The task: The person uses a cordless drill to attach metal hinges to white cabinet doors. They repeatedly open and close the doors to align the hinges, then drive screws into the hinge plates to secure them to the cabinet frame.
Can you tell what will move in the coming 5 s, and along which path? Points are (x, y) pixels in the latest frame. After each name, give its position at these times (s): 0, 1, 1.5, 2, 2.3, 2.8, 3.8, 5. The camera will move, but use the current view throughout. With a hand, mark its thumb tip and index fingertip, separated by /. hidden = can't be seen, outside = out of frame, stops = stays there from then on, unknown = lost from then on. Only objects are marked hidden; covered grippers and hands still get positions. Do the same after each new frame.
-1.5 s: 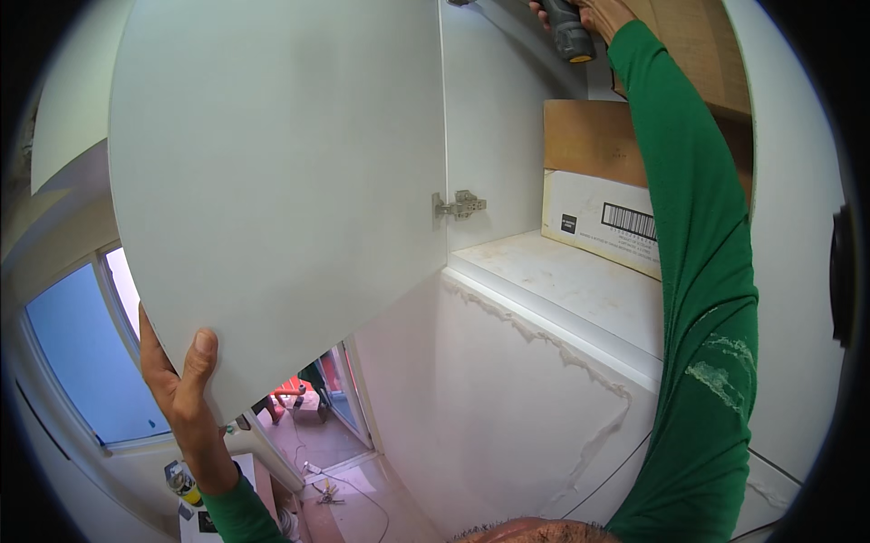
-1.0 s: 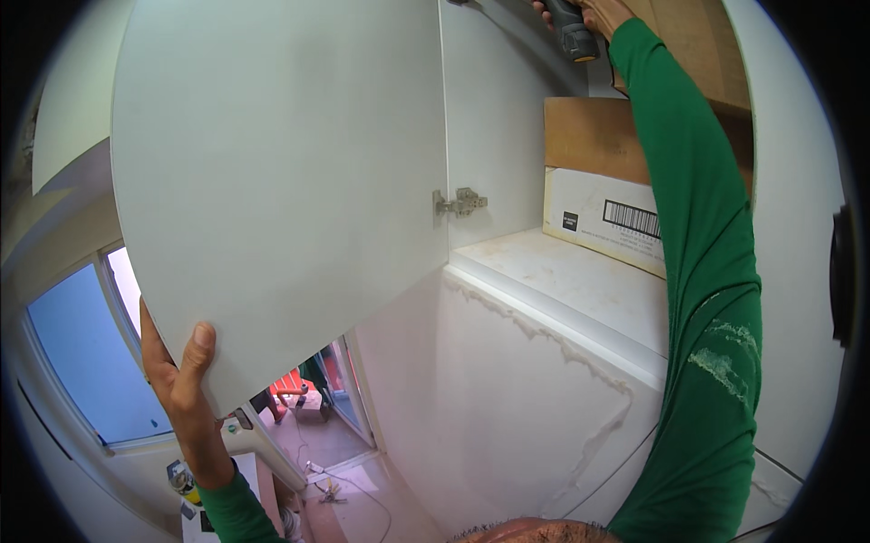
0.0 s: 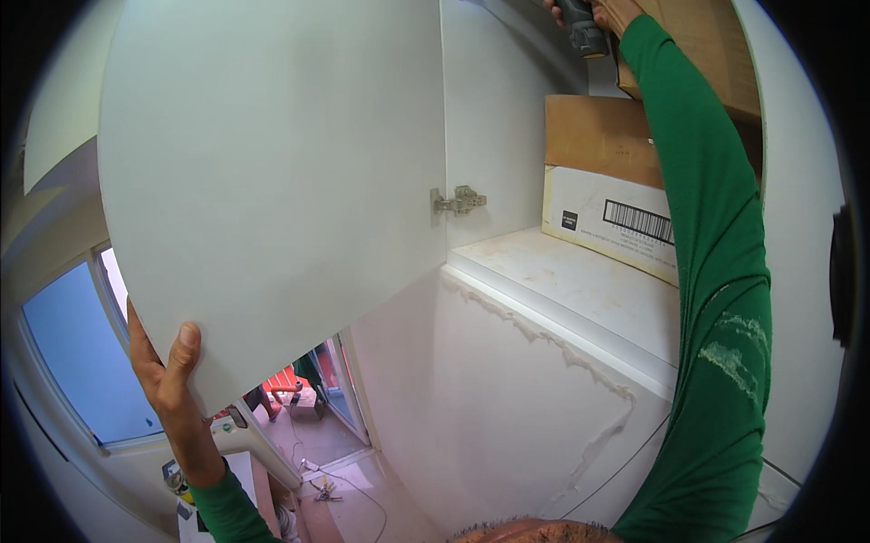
white cabinet door: (272, 166) (270, 171) (267, 172) (283, 174) (274, 169) (530, 226) (582, 249) (605, 93)
left hand: (187, 327)/(148, 277) (184, 322)/(149, 274) (187, 322)/(154, 273) (201, 317)/(170, 277) (217, 335)/(183, 284) (520, 403)/(540, 272) (685, 307)/(709, 248) (779, 135)/(772, 62)
right hand: outside outside outside outside/(547, 4) outside unknown

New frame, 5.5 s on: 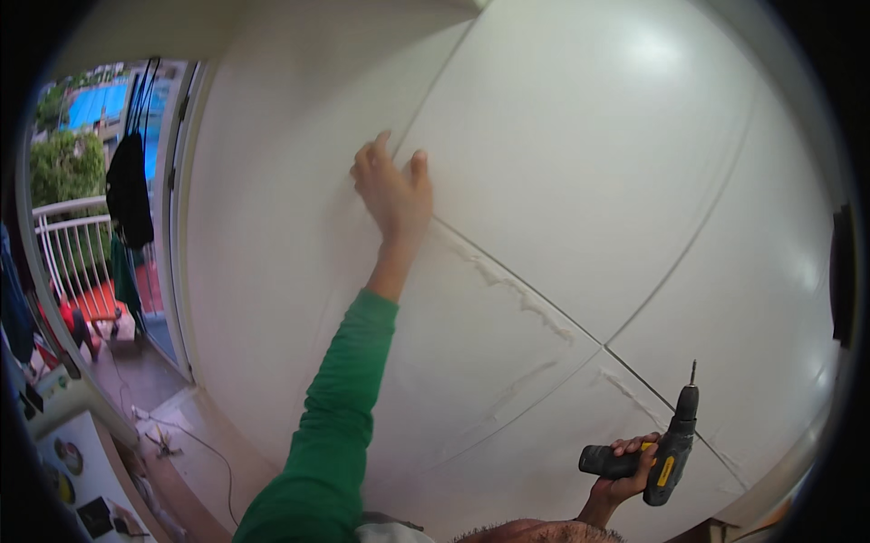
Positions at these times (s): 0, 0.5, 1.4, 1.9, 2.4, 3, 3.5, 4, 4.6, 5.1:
grey and yellow cordless drill: (661, 456) (674, 430) (673, 434) (671, 433) (665, 448) (652, 453) (652, 453) (667, 374) (641, 50) (610, 119)
white cabinet door: (578, 143) (578, 143) (578, 143) (578, 143) (578, 143) (591, 203) (621, 158) (517, 4) outside (274, 14)
left hand: (418, 156)/(389, 137) (414, 220)/(397, 197) (394, 219)/(379, 188) (412, 202)/(400, 172) (602, 304)/(631, 311) (627, 316)/(635, 320) (638, 353)/(625, 334) (551, 464)/(551, 445) unknown
right hand: (656, 444)/(651, 439) (681, 427)/(666, 419) (692, 428)/(678, 417) (683, 435)/(665, 424) (665, 454)/(647, 443) (650, 463)/(641, 446) (650, 453)/(635, 444) (656, 386)/(641, 356) (633, 21)/(621, 27) (588, 63)/(587, 72)

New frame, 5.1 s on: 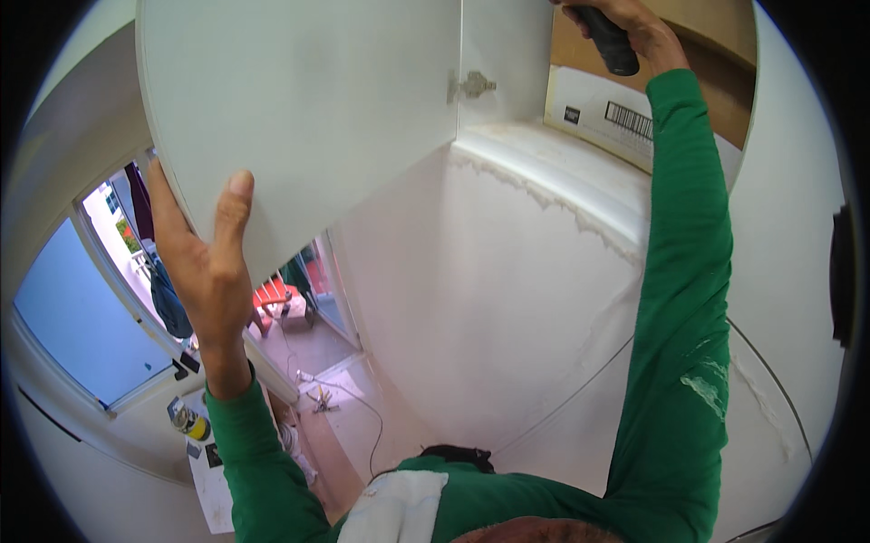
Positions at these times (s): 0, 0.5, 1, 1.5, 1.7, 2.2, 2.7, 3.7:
grey and yellow cordless drill: (608, 35) (567, 69) (573, 83) (567, 87) (566, 87) (565, 89) (565, 89) (563, 110)
white cabinet door: (299, 95) (301, 119) stops
left hand: (239, 173)/(204, 139) (231, 165)/(195, 131) (229, 163)/(196, 132) (225, 163)/(192, 129) (221, 163)/(197, 135) (222, 160)/(188, 131) stops
right hand: outside/(561, 1) (554, 99)/(566, 98) (561, 110)/(564, 89) (560, 118)/(565, 89) (559, 115)/(567, 83) (556, 115)/(564, 95) (558, 117)/(568, 99) (569, 105)/(569, 104)

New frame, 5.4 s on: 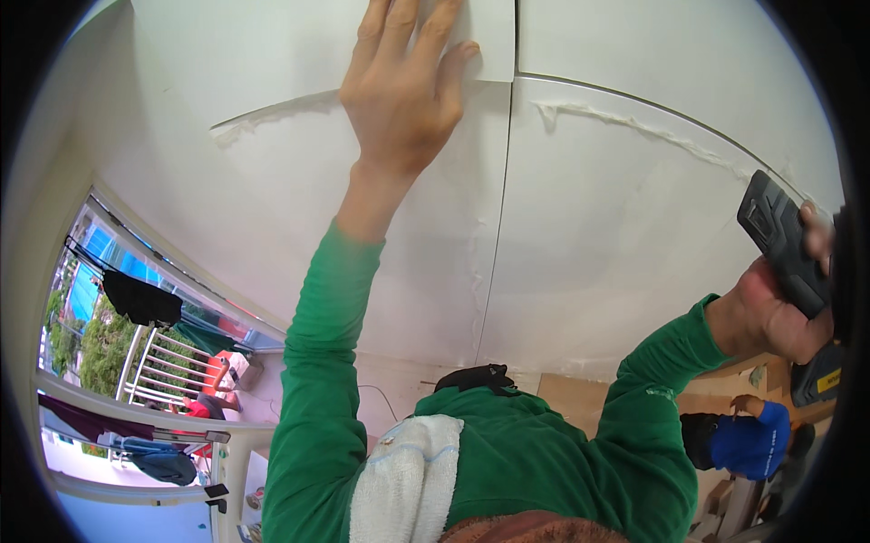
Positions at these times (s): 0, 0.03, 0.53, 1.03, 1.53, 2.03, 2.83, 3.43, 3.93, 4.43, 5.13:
grey and yellow cordless drill: (799, 271) (798, 273) (804, 300) (777, 315) (763, 294) (762, 286) (782, 236) (780, 247) (759, 266) (741, 285) (748, 276)
white cabinet door: (319, 41) (321, 41) (316, 22) (330, 30) stops
left hand: (460, 47)/outside (463, 46)/outside (476, 27)/outside (451, 84)/(455, 62) (490, 73)/(479, 27) (452, 79)/(407, 28) (269, 122)/(220, 125) (243, 92)/(230, 86) outside unknown

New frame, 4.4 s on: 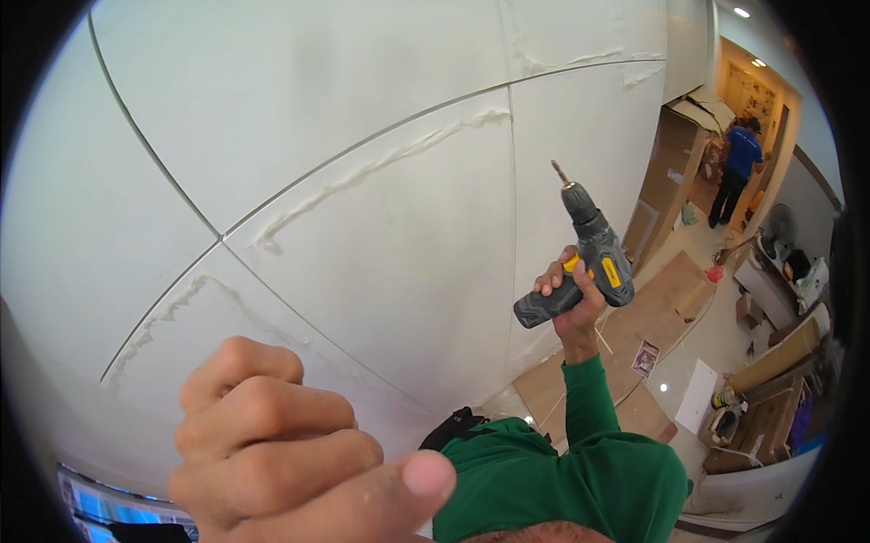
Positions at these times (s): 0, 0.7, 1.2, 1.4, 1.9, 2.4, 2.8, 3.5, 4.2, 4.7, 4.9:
grey and yellow cordless drill: (587, 265) (590, 250) (572, 233) (502, 190) hidden hidden hidden hidden hidden hidden hidden
left hand: (409, 498)/(370, 363) (173, 264)/(173, 245) (191, 304)/(162, 320) (199, 340)/(157, 365) unknown
right hand: (580, 262)/(564, 255) (584, 250)/(567, 248) (560, 238)/(531, 237) (498, 197)/(437, 192) unknown

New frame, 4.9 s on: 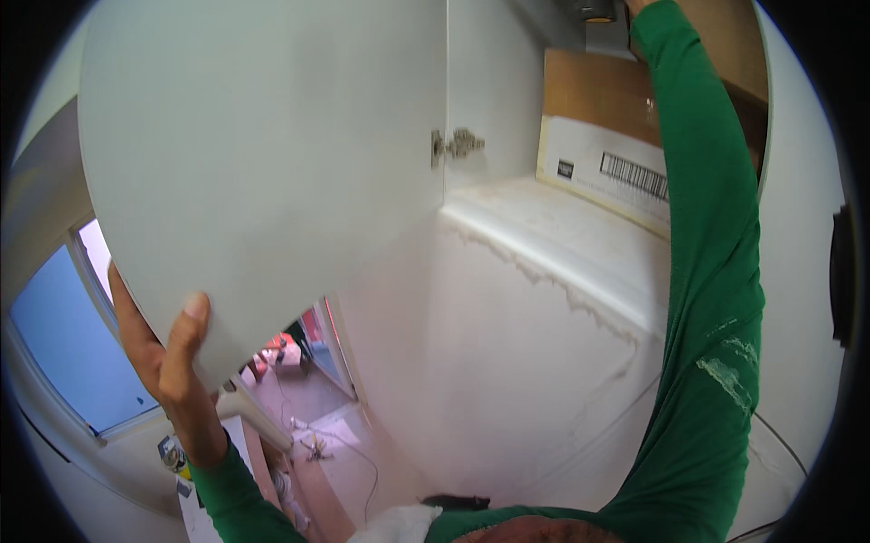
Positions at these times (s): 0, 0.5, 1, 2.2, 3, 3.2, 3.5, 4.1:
grey and yellow cordless drill: (595, 8) (600, 120) (556, 162) (549, 187) (554, 178) (555, 179) (557, 176) (562, 166)
white cabinet door: (265, 143) (265, 225) (256, 240) (265, 235) (267, 219) stops
left hand: (188, 303)/(134, 238) (204, 285)/(149, 222) (193, 277)/(165, 225) (199, 271)/(166, 216) (152, 258)/(145, 225) stops
right hand: outside (559, 120)/(573, 113) (564, 184)/(560, 160) (566, 187)/(548, 174) (569, 178)/(553, 160) (569, 179)/(553, 161) (573, 175)/(557, 154) (567, 186)/(564, 148)

